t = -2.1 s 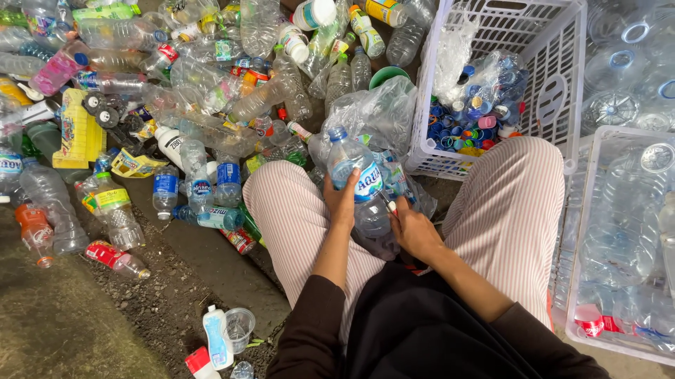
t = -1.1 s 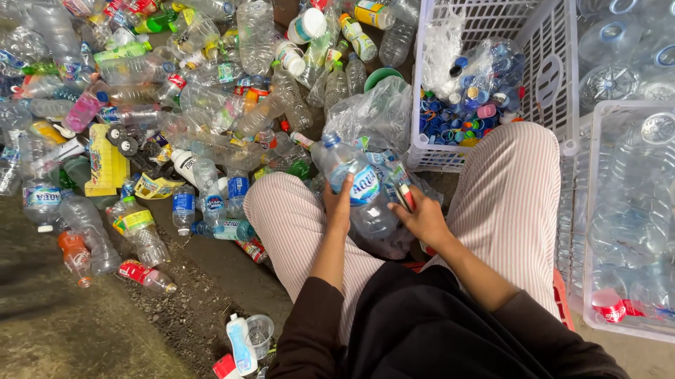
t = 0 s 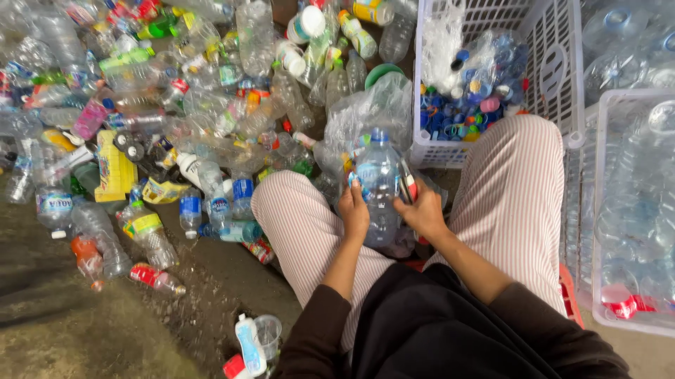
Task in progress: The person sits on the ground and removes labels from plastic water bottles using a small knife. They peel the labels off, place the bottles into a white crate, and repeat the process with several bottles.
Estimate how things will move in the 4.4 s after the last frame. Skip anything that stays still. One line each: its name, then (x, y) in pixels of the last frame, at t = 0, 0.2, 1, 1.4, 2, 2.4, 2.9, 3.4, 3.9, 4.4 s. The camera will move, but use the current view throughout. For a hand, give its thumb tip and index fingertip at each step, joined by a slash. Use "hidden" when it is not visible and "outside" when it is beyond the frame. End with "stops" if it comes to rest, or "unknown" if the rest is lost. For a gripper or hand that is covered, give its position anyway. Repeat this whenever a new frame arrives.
large clear Aqua bottle: (379, 187) (379, 196) (377, 209) (377, 209) (379, 211) (379, 210) (381, 212) (356, 202) (343, 188) (369, 192)
blue and white Aqua label: (364, 181) (371, 186) (389, 202) (398, 204) (408, 209) (415, 217) (411, 203) (424, 191) (399, 179) (399, 179)
red and white utility knife: (409, 189) (410, 195) (411, 202) (416, 203) (418, 201) (418, 200) (429, 185) (458, 185) (426, 191) (421, 197)
left hand: (355, 185)/(363, 186) (351, 190)/(358, 192) (338, 186)/(354, 194) (359, 205)/(368, 181) (371, 212)/(378, 185) (364, 203)/(373, 184) (373, 205)/(377, 185) (352, 190)/(328, 181) (369, 194)/(318, 178) (394, 207)/(351, 177)
right hand: (390, 201)/(405, 195) (383, 206)/(404, 203) (388, 216)/(392, 195) (399, 198)/(403, 200) (404, 196)/(402, 194) (404, 200)/(400, 188) (413, 187)/(412, 191) (442, 183)/(443, 190) (413, 197)/(415, 193) (408, 195)/(413, 193)

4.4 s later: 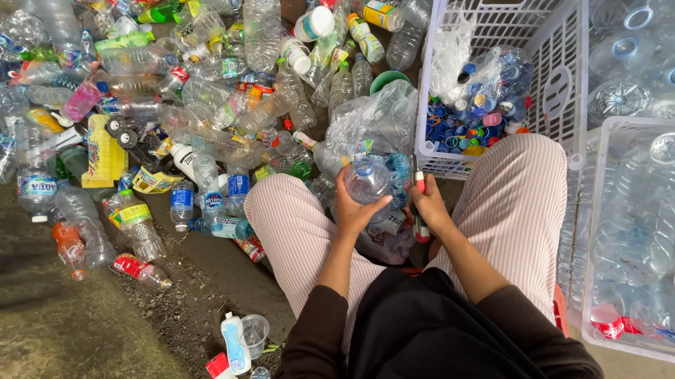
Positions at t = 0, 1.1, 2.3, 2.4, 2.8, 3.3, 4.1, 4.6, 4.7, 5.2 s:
large clear Aqua bottle: (368, 181) (375, 217) (377, 214) (376, 211) (377, 213) (375, 214) (380, 213) (384, 211) (383, 207) (379, 211)
red and white utility knife: (420, 189) (394, 221) (386, 224) (386, 223) (390, 224) (392, 224) (392, 206) (403, 211) stops
left hand: (393, 198)/(350, 164) (357, 201)/(353, 201) (367, 208)/(365, 207) (367, 209)/(365, 207) (364, 208)/(362, 206) (362, 207)/(360, 205) (376, 215)/(377, 208) (381, 221)/(380, 216) (383, 224)/(382, 218) (394, 234)/(389, 226)
right hand: (406, 187)/(412, 185) (390, 224)/(392, 218) (393, 238)/(394, 227) (392, 238)/(393, 227) (398, 235)/(396, 222) (393, 232)/(390, 223) (385, 216)/(387, 211) (391, 212)/(397, 211) (391, 211)/(402, 205) (391, 221)/(398, 209)

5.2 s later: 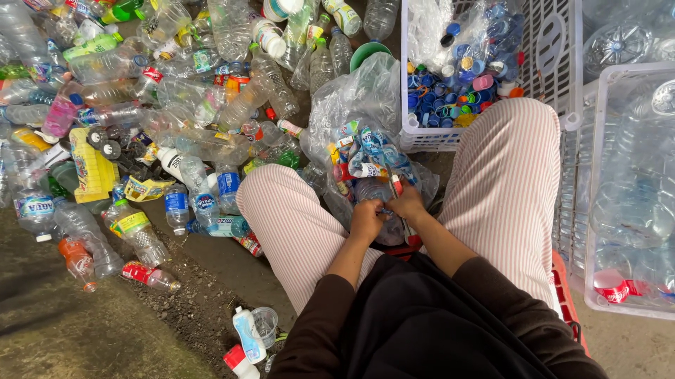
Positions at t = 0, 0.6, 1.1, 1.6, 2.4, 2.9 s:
large clear Aqua bottle: (373, 196) (371, 196) (373, 195) (379, 187) (394, 178) (563, 15)
red and white utility knife: (399, 193) (384, 193) (386, 188) (378, 187) (413, 159) (613, 134)
left hand: (390, 218)/(385, 210) (379, 205)/(374, 202) (369, 197)/(368, 194) (353, 187)/(351, 184) (349, 123)/(326, 104) (333, 161)/(320, 144)
right hand: (387, 204)/(393, 191) (381, 211)/(383, 193) (379, 205)/(384, 186) (382, 203)/(376, 187) (401, 170)/(409, 158) (639, 100)/(639, 87)

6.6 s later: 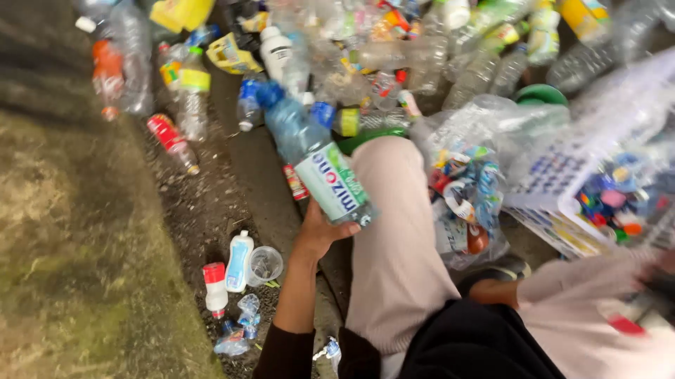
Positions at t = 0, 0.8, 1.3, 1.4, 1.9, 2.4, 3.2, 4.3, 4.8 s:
red and white utility knife: (638, 311) (540, 232) (529, 247) (526, 246) (509, 243) (505, 246) (499, 247) (530, 248) (536, 240)
blue Mizone bottle: (314, 158) (519, 206) (516, 210) (514, 210) (508, 205) (502, 197) (476, 185) (504, 210) (503, 208)
white and green Mizone label: (331, 183) (513, 231) (513, 236) (510, 236) (502, 234) (500, 224) (481, 203) (497, 230) (505, 223)
left hand: (358, 229)/(336, 180) (548, 213)/(514, 191) (541, 211)/(507, 188) (542, 210)/(504, 188) (524, 214)/(492, 182) (513, 202)/(495, 180) (481, 170)/(463, 164) (516, 225)/(500, 203) (501, 202)/(502, 203)
right hand: (659, 254)/(652, 249) (529, 235)/(536, 233) (521, 250)/(526, 245) (519, 252)/(524, 245) (506, 251)/(512, 245) (503, 255)/(507, 247) (498, 255)/(500, 247) (510, 236)/(516, 245) (524, 230)/(522, 234)

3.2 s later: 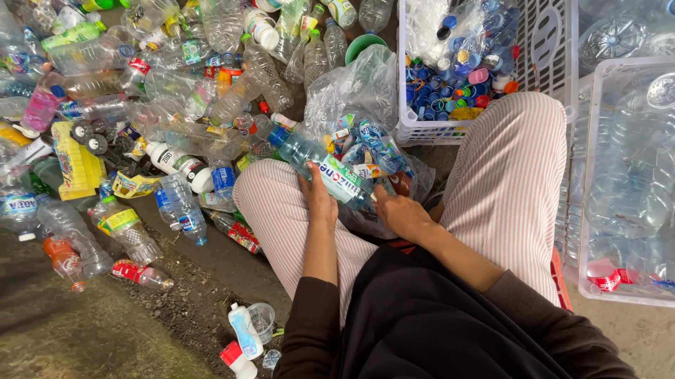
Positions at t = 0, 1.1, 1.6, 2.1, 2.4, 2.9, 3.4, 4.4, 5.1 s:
red and white utility knife: (376, 198) (390, 184) (401, 171) (388, 163) (376, 172) (378, 174) (381, 176) (391, 185) (387, 178)
blue Mizone bottle: (322, 168) (350, 173) (355, 170) (348, 162) (347, 160) (350, 164) (354, 171) (366, 176) (360, 173)
white and green Mizone label: (336, 178) (357, 190) (366, 178) (353, 175) (349, 174) (339, 176) (331, 171) (343, 191) (343, 203)
left hand: (309, 158)/(306, 159) (360, 178)/(347, 169) (338, 170)/(352, 166) (329, 158)/(338, 164) (332, 160)/(339, 163) (335, 171)/(339, 170) (338, 174)/(349, 173) (330, 171)/(339, 188) (343, 156)/(332, 141)
right hand: (378, 205)/(379, 197) (370, 187)/(380, 189) (387, 171)/(389, 175) (368, 173)/(379, 162) (352, 189)/(358, 179) (355, 188)/(355, 178) (365, 181)/(364, 184) (370, 180)/(371, 179) (360, 203)/(370, 170)

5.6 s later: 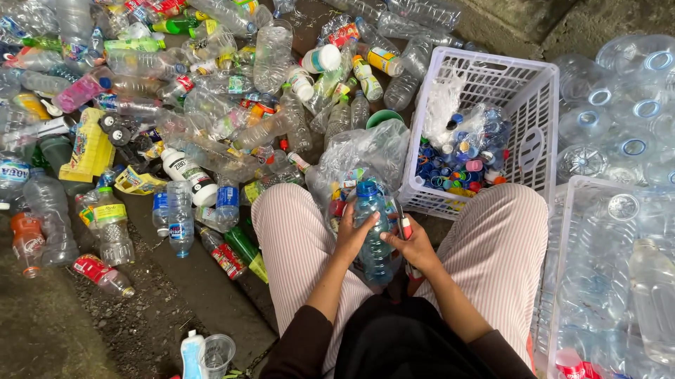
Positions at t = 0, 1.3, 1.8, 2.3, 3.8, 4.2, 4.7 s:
red and white utility knife: (406, 232) (410, 201) (411, 205) (415, 201) (433, 199) (452, 173) (436, 204)
blue Mizone bottle: (373, 232) (359, 224) (349, 213) (350, 209) (350, 218) (365, 243) (368, 229)
left hand: (382, 214)/(365, 196) (394, 202)/(387, 185) (386, 189)/(375, 170) (387, 184)/(378, 166) (382, 180)/(377, 180) (394, 202)/(397, 192) (398, 208)/(402, 183)
right hand: (381, 236)/(389, 220) (404, 209)/(408, 203) (407, 208)/(409, 204) (416, 202)/(411, 200) (423, 181)/(428, 178) (425, 179)/(435, 162) (425, 185)/(421, 171)

